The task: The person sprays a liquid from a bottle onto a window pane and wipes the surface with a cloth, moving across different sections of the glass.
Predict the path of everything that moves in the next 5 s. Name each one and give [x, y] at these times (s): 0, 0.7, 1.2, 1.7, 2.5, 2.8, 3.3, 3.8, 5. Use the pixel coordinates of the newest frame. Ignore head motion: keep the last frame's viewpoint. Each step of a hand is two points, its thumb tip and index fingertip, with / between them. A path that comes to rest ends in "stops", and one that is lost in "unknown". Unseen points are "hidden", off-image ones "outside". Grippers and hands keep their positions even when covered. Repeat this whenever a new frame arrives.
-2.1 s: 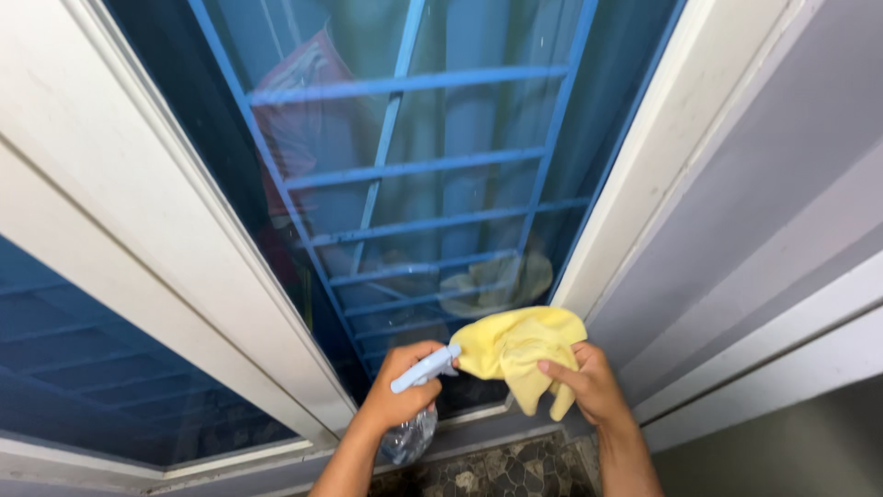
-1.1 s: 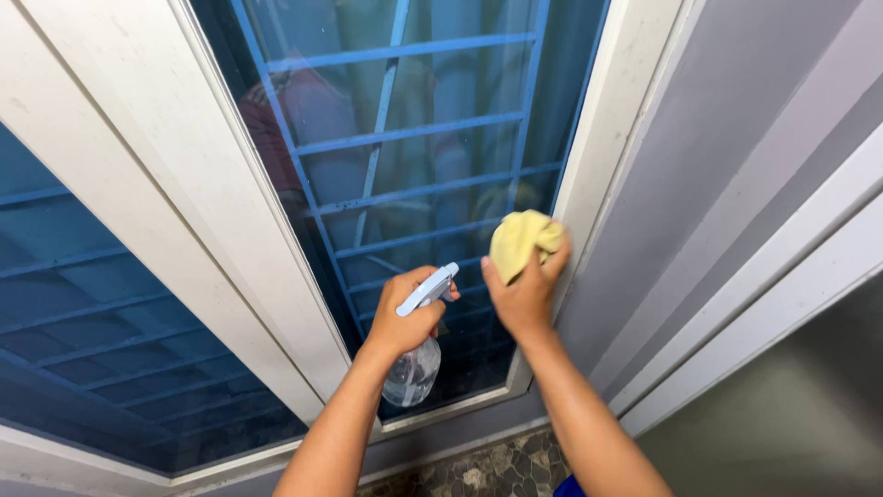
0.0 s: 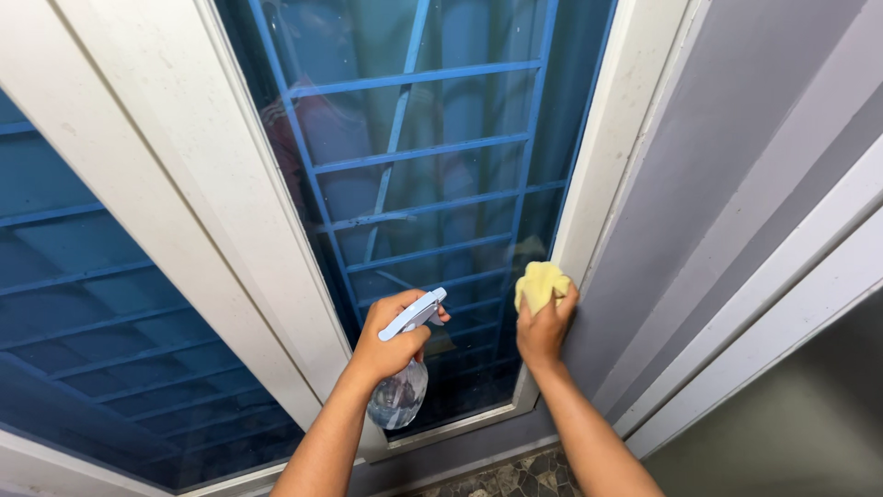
clear spray bottle with light blue trigger: [400, 371] [389, 377] [386, 377] [380, 387] [374, 391] [374, 393] [380, 390] [375, 388] [348, 373]
yellow cloth: [541, 286] [489, 288] [535, 229] [510, 296] [468, 280] [504, 291] [493, 226] [485, 289] [489, 281]
left hand: [421, 332]/[440, 312] [409, 337]/[428, 317] [407, 342]/[426, 319] [402, 348]/[421, 328] [397, 354]/[415, 333] [397, 354]/[416, 333] [402, 352]/[420, 329] [396, 352]/[416, 330] [371, 334]/[389, 310]
right hand: [521, 295]/[540, 275] [491, 304]/[490, 286] [508, 243]/[529, 221] [512, 316]/[510, 299] [471, 296]/[466, 280] [509, 312]/[506, 293] [470, 246]/[486, 223] [500, 313]/[489, 296] [500, 298]/[491, 281]

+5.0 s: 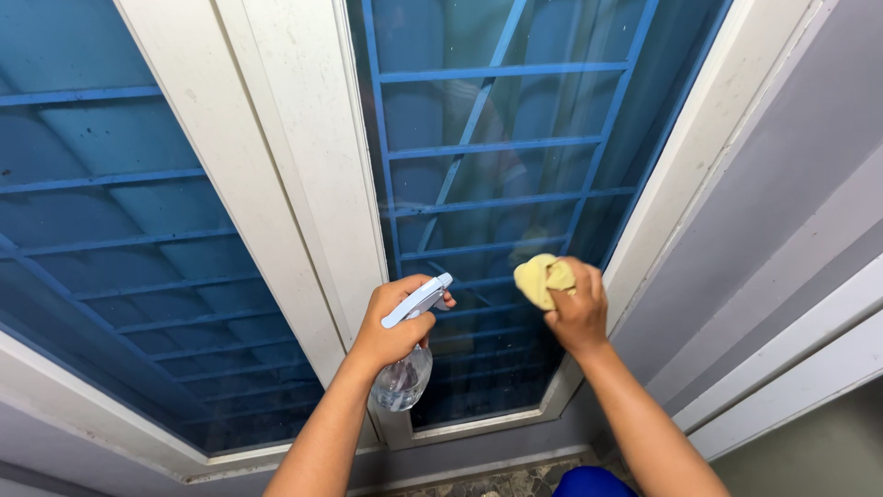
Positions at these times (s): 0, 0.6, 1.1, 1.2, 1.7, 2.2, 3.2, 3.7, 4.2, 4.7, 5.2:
clear spray bottle with light blue trigger: [403, 355] [394, 351] [375, 355] [368, 350] [354, 350] [355, 354] [368, 353] [393, 340] [423, 317] [463, 301] [442, 299]
yellow cloth: [544, 279] [493, 211] [529, 249] [545, 221] [439, 245] [520, 203] [555, 240] [537, 196] [610, 198] [662, 181] [576, 191]
left hand: [427, 319]/[447, 297] [414, 313]/[435, 290] [397, 316]/[417, 292] [389, 310]/[409, 287] [375, 309]/[396, 286] [374, 313]/[395, 291] [386, 316]/[411, 291] [416, 302]/[438, 280] [454, 276]/[479, 256] [494, 259]/[514, 250] [465, 257]/[488, 233]
right hand: [552, 298]/[546, 279] [480, 237]/[490, 214] [534, 271]/[528, 251] [533, 243]/[538, 226] [443, 263]/[434, 246] [510, 218]/[510, 204] [559, 259]/[556, 237] [516, 217]/[533, 199] [617, 226]/[607, 198] [636, 191]/[656, 170] [559, 219]/[573, 197]

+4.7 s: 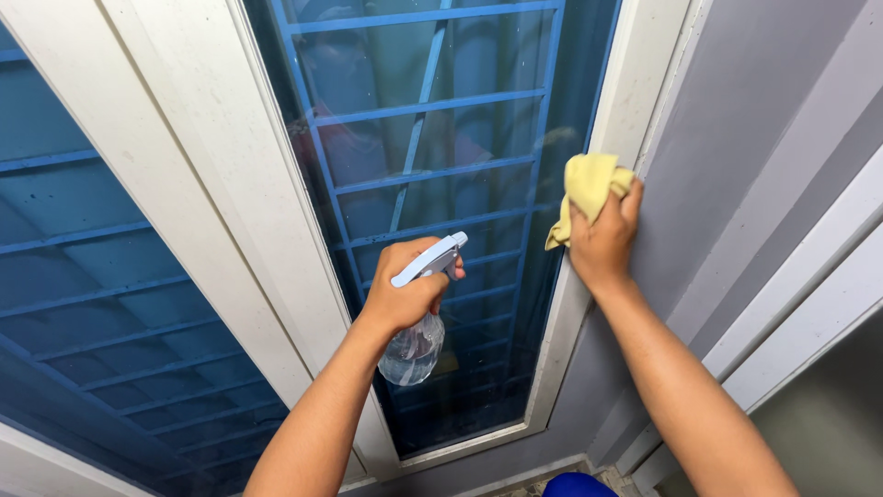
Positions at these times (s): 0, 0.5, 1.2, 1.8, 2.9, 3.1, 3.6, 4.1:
clear spray bottle with light blue trigger: [413, 322] [394, 322] [390, 319] [381, 328] [399, 402] [395, 405] [397, 395] [408, 405]
yellow cloth: [590, 191] [515, 207] [547, 139] [524, 240] [503, 320] [500, 313] [518, 218] [516, 294]
left hand: [439, 278]/[458, 268] [413, 279]/[433, 254] [409, 276]/[430, 251] [400, 285]/[422, 263] [414, 361]/[433, 336] [411, 364]/[431, 338] [415, 355]/[434, 331] [426, 364]/[445, 342]
right hand: [570, 202]/[584, 181] [504, 235]/[513, 213] [529, 163]/[535, 141] [521, 248]/[508, 242] [492, 333]/[476, 327] [491, 318]/[476, 315] [522, 229]/[508, 216] [503, 308]/[513, 290]

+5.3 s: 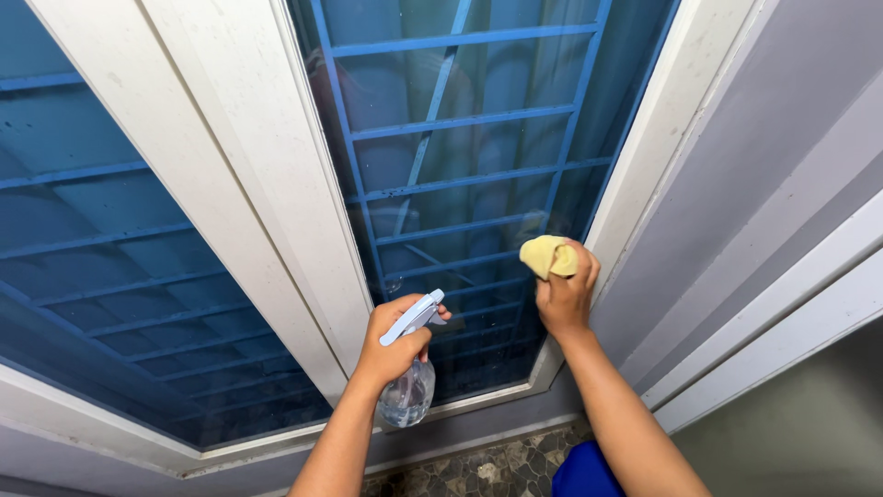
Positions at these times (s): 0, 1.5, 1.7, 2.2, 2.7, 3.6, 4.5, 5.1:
clear spray bottle with light blue trigger: [407, 370] [393, 366] [389, 366] [384, 374] [381, 375] [378, 371] stops
yellow cloth: [548, 257] [551, 179] [481, 213] [491, 253] [473, 188] [515, 164] [496, 198] [429, 236]
left hand: [425, 332]/[443, 310] [403, 324]/[417, 301] [400, 325]/[414, 300] [393, 334]/[407, 304] [390, 334]/[403, 306] [380, 331]/[391, 309] [374, 333]/[384, 310] [373, 334]/[382, 306]
right hand: [543, 275]/[541, 257] [523, 187]/[541, 170] [462, 235]/[474, 215] [493, 270]/[487, 250] [464, 219]/[465, 193] [494, 181]/[507, 157] [484, 222]/[489, 196] [414, 256]/[402, 244]

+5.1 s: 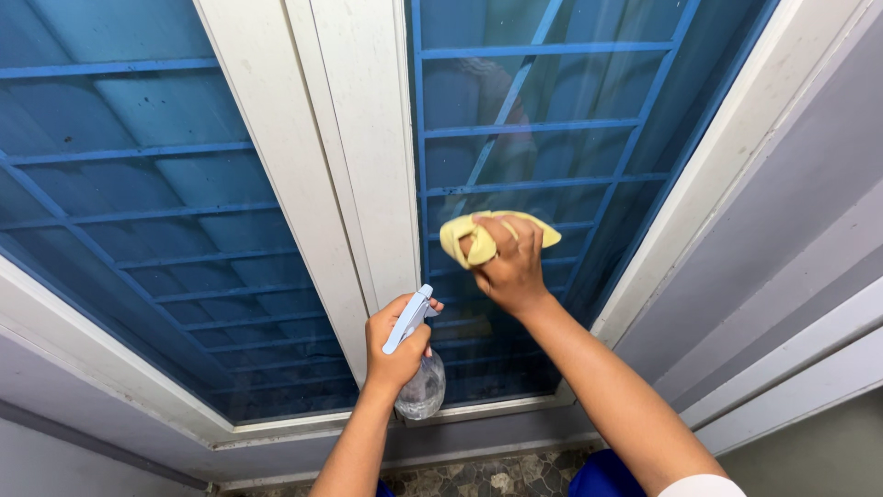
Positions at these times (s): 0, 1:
yellow cloth: [488, 236] [497, 179]
right hand: [470, 254]/[462, 241] [479, 205]/[489, 179]

